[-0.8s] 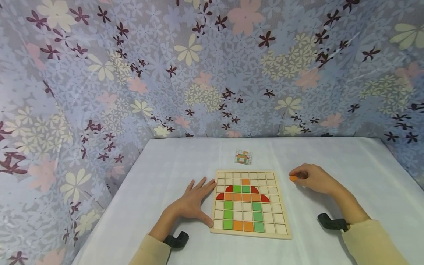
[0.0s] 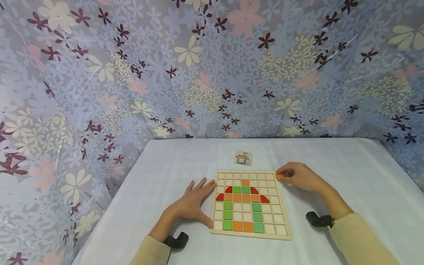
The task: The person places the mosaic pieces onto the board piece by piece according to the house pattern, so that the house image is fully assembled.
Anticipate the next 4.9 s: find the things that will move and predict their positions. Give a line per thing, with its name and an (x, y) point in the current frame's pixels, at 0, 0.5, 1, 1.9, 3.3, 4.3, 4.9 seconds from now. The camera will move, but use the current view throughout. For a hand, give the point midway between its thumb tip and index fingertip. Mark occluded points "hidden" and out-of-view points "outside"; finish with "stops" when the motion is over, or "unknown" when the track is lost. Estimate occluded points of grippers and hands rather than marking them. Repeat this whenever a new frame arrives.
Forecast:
round orange mosaic piece: (280, 177) (274, 176) (269, 176) (263, 175) (246, 175) stops
right hand: (282, 175) (277, 175) (272, 175) (266, 173) (249, 174) (249, 174) (260, 172)

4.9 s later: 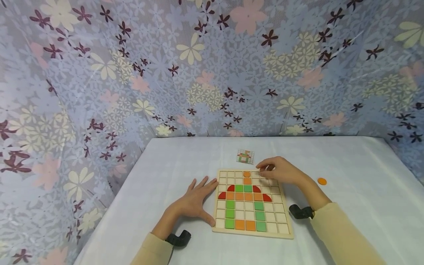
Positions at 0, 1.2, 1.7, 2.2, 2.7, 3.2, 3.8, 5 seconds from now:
round orange mosaic piece: (322, 181) hidden (322, 181) (315, 180) (306, 178) (297, 175) (284, 173) (258, 172)
right hand: (263, 170) (313, 173) (322, 180) (317, 179) (307, 177) (299, 174) (287, 173) (260, 172)

